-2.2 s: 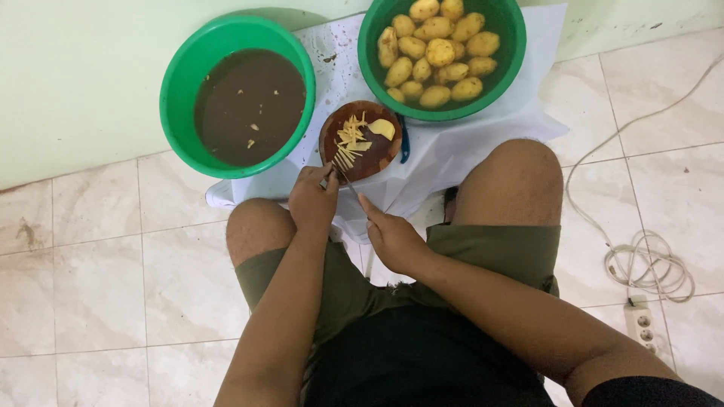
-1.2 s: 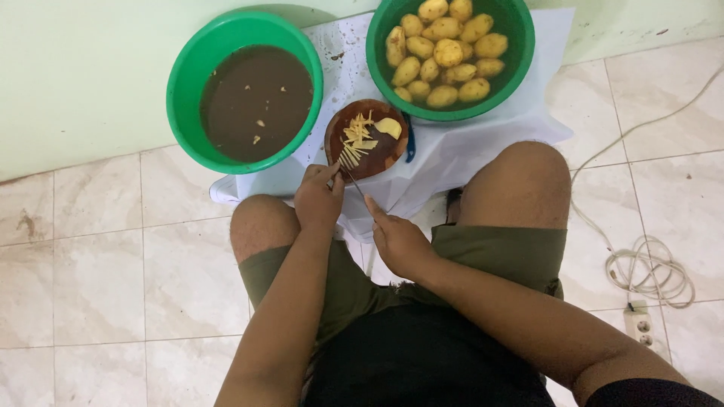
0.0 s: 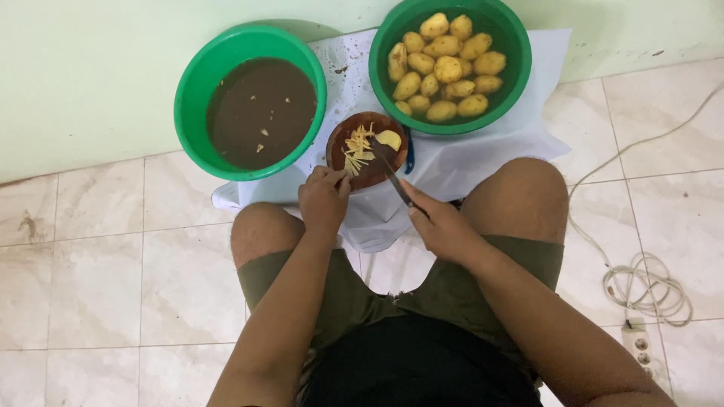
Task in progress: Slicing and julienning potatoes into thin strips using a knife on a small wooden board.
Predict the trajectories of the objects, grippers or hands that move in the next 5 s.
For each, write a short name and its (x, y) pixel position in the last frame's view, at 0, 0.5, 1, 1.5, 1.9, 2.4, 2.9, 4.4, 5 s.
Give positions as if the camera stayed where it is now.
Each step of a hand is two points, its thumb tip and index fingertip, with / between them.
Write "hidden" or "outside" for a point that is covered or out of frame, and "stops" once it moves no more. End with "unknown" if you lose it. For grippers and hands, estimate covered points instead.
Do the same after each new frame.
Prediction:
black-handled kitchen knife: (395, 181) (411, 170) (411, 165) (407, 167) (397, 172) (408, 164) (422, 160) (373, 190) (381, 185)
bunch of thin potato strips: (352, 166) (352, 166) (352, 166) (354, 158) (356, 152) hidden hidden hidden hidden
left hand: (347, 177)/(345, 173) (346, 176)/(342, 174) (347, 178)/(345, 176) (356, 178)/(355, 168) (360, 172)/(357, 165) (372, 154)/(370, 147) (382, 139)/(386, 130) (339, 180)/(335, 176) (347, 179)/(346, 173)
right hand: (416, 205)/(400, 178) (430, 198)/(417, 169) (431, 189)/(418, 162) (428, 191)/(415, 164) (420, 197)/(407, 173) (426, 191)/(415, 161) (435, 187)/(429, 154) (387, 210)/(376, 182) (395, 205)/(382, 176)

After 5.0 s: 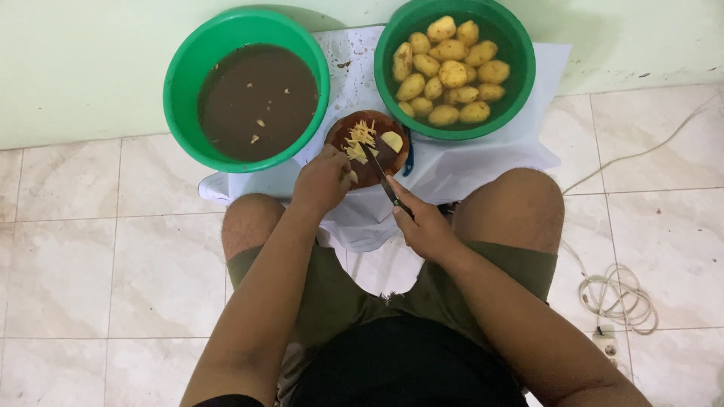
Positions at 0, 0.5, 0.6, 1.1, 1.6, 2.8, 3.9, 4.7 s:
black-handled kitchen knife: (386, 185) (388, 182) (389, 182) (392, 183) (405, 178) (370, 186) (365, 191) (371, 197)
right hand: (399, 207)/(386, 177) (402, 206)/(391, 176) (404, 206)/(393, 177) (404, 206)/(393, 174) (416, 199)/(408, 166) (388, 214)/(374, 187) (379, 223)/(369, 198) (389, 230)/(377, 203)

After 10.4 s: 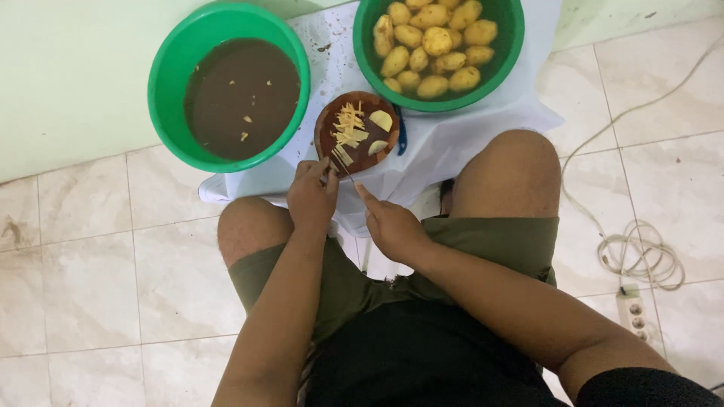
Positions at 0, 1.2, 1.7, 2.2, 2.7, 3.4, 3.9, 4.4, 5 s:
black-handled kitchen knife: (352, 181) (347, 183) (349, 184) (354, 182) (348, 186) (356, 190) (363, 172) (368, 158) (383, 148)
left hand: (330, 173)/(326, 160) (333, 173)/(328, 164) (330, 171)/(326, 163) (330, 171)/(326, 162) (329, 173)/(324, 164) (330, 172)/(324, 165) (340, 172)/(338, 167) (349, 173)/(346, 160) (354, 166)/(350, 156)
right hand: (372, 211)/(358, 185) (370, 216)/(356, 189) (368, 214)/(356, 187) (375, 214)/(362, 189) (371, 219)/(355, 190) (381, 217)/(366, 190) (379, 202)/(366, 171) (389, 190)/(377, 158) (399, 178)/(393, 148)

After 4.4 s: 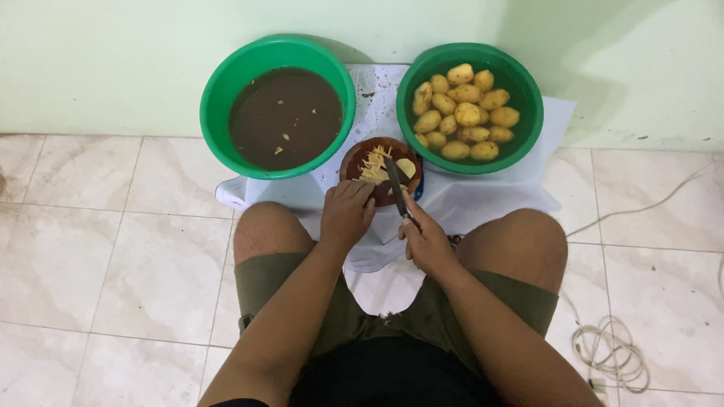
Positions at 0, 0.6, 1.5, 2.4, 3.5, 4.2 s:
black-handled kitchen knife: (397, 190) (412, 184) (416, 185) (416, 183) (388, 206) (384, 213)
small half-moon potato slice: (394, 190) (394, 190) (401, 189) (396, 198) (357, 193) (364, 194)
left hand: (373, 200)/(373, 188) (379, 195)/(377, 185) (393, 194)/(390, 191) (392, 200)/(388, 195) (352, 189)/(351, 187) (362, 202)/(357, 196)
right hand: (411, 223)/(405, 192) (422, 214)/(421, 186) (423, 212)/(422, 185) (424, 215)/(424, 186) (400, 231)/(393, 201) (396, 235)/(388, 206)

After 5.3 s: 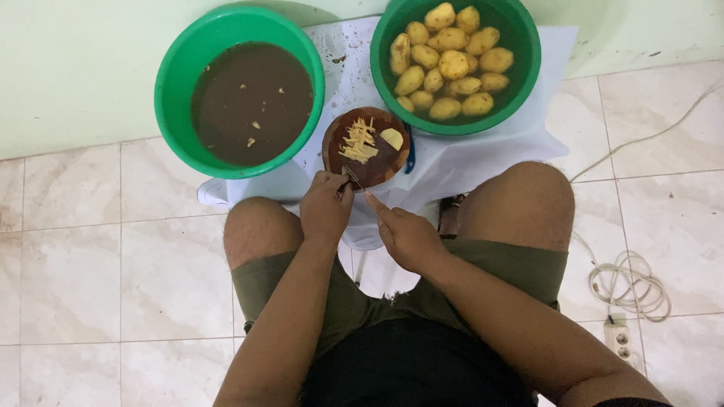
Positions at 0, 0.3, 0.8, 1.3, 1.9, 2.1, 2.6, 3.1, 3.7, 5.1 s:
black-handled kitchen knife: (363, 189) (362, 188) (362, 189) (375, 202) (367, 198) (365, 193) (361, 192) (367, 198) (368, 197) (374, 199)
right hand: (384, 221)/(370, 196) (383, 222)/(369, 197) (384, 222)/(371, 197) (400, 239)/(385, 212) (391, 229)/(375, 204) (385, 221)/(371, 199) (383, 220)/(371, 196) (393, 233)/(379, 208) (395, 231)/(380, 206) (404, 236)/(387, 209)

